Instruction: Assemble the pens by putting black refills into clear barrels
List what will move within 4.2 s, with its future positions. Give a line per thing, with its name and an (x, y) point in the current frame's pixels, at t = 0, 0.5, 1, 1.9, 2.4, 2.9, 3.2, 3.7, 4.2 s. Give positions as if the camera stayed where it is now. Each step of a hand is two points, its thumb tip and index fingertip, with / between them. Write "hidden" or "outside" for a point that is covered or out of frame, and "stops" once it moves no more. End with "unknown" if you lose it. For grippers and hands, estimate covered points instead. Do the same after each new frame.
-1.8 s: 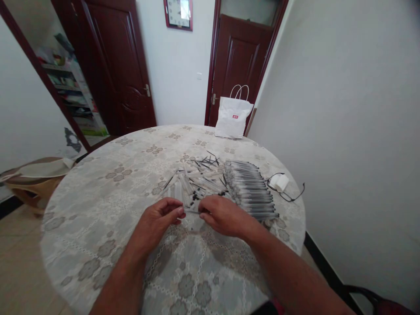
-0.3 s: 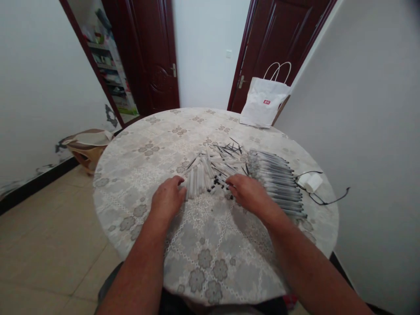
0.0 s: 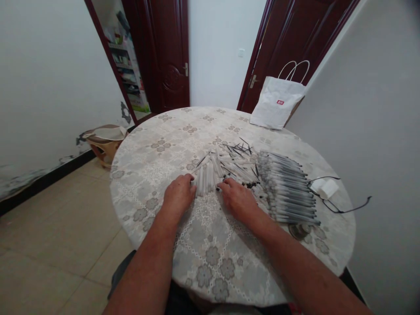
clear pen barrel: hidden hidden (198, 183) (190, 174) (186, 170) (197, 176) (203, 183) (206, 183) (186, 171)
black pen refill: hidden hidden hidden (226, 172) (213, 180) (212, 184) (217, 190) (218, 192) hidden
left hand: (193, 187)/(193, 180) (197, 188)/(199, 183) (192, 188)/(193, 182) (195, 172)/(191, 173) (188, 168)/(183, 171) (203, 175)/(199, 176) (210, 180)/(206, 181) (212, 183)/(208, 182) (192, 170)/(190, 173)
right hand: (226, 193)/(218, 187) (222, 196)/(213, 188) (231, 190)/(225, 183) (239, 180)/(234, 177) (230, 187)/(224, 187) (224, 190)/(222, 189) (224, 196)/(220, 190) (224, 191)/(225, 191) (236, 187)/(232, 187)

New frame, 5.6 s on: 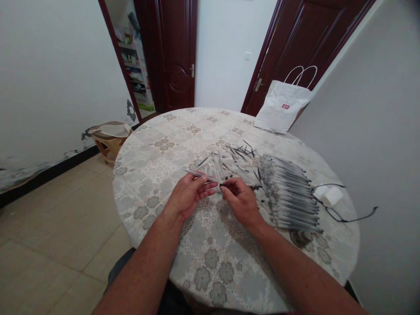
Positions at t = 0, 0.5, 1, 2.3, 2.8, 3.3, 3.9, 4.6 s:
clear pen barrel: (200, 177) (204, 178) (204, 179) (207, 182) (207, 181) (206, 182) (210, 181) (211, 180)
left hand: (209, 177)/(204, 176) (213, 180)/(208, 177) (215, 182)/(211, 180) (219, 185)/(213, 186) (218, 185)/(213, 185) (217, 184)/(212, 185) (213, 180)/(208, 182) (208, 176)/(207, 179)
right hand: (224, 188)/(225, 186) (224, 188)/(225, 186) (225, 188)/(226, 186) (228, 190)/(226, 199) (229, 190)/(227, 199) (227, 192)/(227, 194) (232, 188)/(232, 202) (231, 191)/(228, 191)

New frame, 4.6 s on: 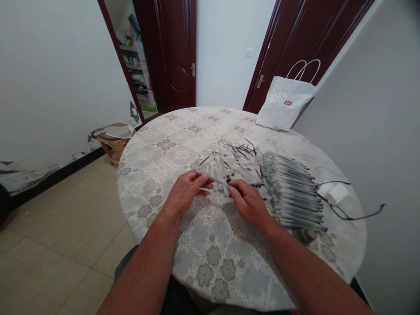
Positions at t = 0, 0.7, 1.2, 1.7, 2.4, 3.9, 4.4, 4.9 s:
clear pen barrel: (212, 179) (233, 170) (219, 187) (222, 182) (222, 191) (212, 179) stops
clear pen cap: hidden hidden (209, 185) (211, 187) (217, 190) (198, 172) stops
left hand: (208, 174)/(207, 178) (209, 188)/(209, 184) (209, 189)/(211, 185) (212, 189)/(214, 187) (223, 193)/(220, 192) (198, 170)/(196, 168) stops
right hand: (232, 189)/(229, 189) (243, 182)/(242, 180) (231, 195)/(230, 192) (234, 190)/(234, 190) (222, 191)/(226, 191) (230, 192)/(228, 189) (227, 196)/(221, 189) (226, 191)/(224, 192)

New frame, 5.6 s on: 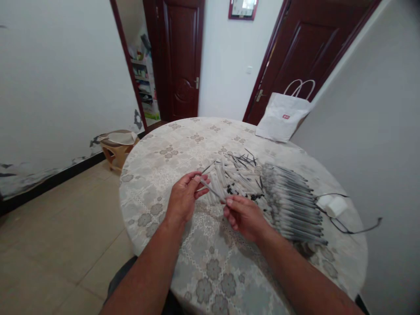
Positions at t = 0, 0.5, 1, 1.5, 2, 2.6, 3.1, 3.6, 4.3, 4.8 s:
clear pen barrel: (212, 190) (238, 197) (287, 179) hidden hidden hidden hidden hidden hidden hidden
clear pen barrel: hidden hidden hidden hidden hidden hidden hidden (212, 192) (200, 180) (202, 181)
left hand: (200, 177)/(201, 175) (220, 193)/(217, 192) (207, 190)/(206, 186) (208, 199)/(210, 191) (212, 204)/(217, 197) (211, 202)/(213, 198) (205, 198)/(209, 194) (213, 195)/(213, 190) (206, 178)/(207, 186) (202, 176)/(204, 186)
right hand: (225, 200)/(224, 204) (252, 202)/(249, 201) (298, 186)/(294, 184) (253, 187)/(249, 183) (245, 189)/(241, 184) (235, 205)/(233, 199) (237, 199)/(237, 203) (249, 185)/(243, 187) (248, 188)/(243, 180) (256, 193)/(255, 192)

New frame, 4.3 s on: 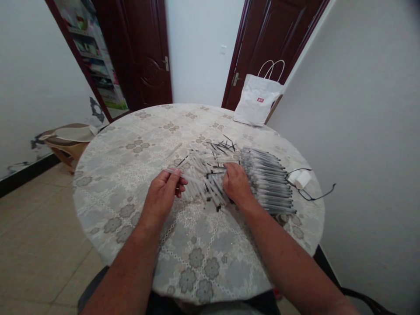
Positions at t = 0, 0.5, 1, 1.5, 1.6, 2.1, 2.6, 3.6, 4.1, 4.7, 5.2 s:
clear pen barrel: (175, 173) (177, 174) (175, 176) (178, 177) (177, 176) (176, 174) (176, 174) (187, 179) (166, 172) stops
black pen refill: (220, 167) (221, 168) (220, 169) (214, 174) (210, 174) (201, 179) (201, 178) hidden hidden hidden hidden
left hand: (181, 171)/(183, 178) (176, 169)/(180, 179) (177, 169)/(181, 181) (178, 171)/(181, 177) (174, 170)/(178, 174) (169, 169)/(173, 172) (171, 169)/(174, 172) (191, 178)/(190, 178) (164, 172)/(168, 171) (163, 171)/(169, 171) (173, 171)/(170, 174)
right hand: (228, 175)/(223, 168) (236, 178)/(235, 178) (236, 178)/(234, 176) (224, 174)/(222, 173) (219, 177)/(216, 176) (211, 183)/(209, 181) (211, 182)/(209, 181) (205, 192)/(197, 171) (229, 180)/(224, 176) (260, 228)/(258, 231) (255, 224)/(255, 229)

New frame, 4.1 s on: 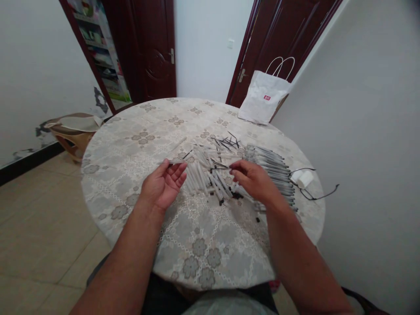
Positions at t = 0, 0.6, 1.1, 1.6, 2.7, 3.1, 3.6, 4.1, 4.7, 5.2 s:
clear pen barrel: (172, 164) (171, 162) (174, 164) (178, 167) (184, 169) (186, 171) stops
small black end plug: (258, 220) (255, 218) (253, 216) (203, 170) (205, 173) stops
left hand: (169, 163)/(174, 163) (169, 162)/(175, 162) (179, 162)/(176, 166) (188, 166)/(182, 167) (194, 170)/(188, 169) (196, 170)/(190, 170) stops
right hand: (233, 174)/(228, 171) (261, 223)/(259, 225) (256, 219)/(256, 223) (208, 174)/(207, 173) (206, 177)/(208, 174) (206, 178)/(207, 175) (211, 176)/(208, 178) stops

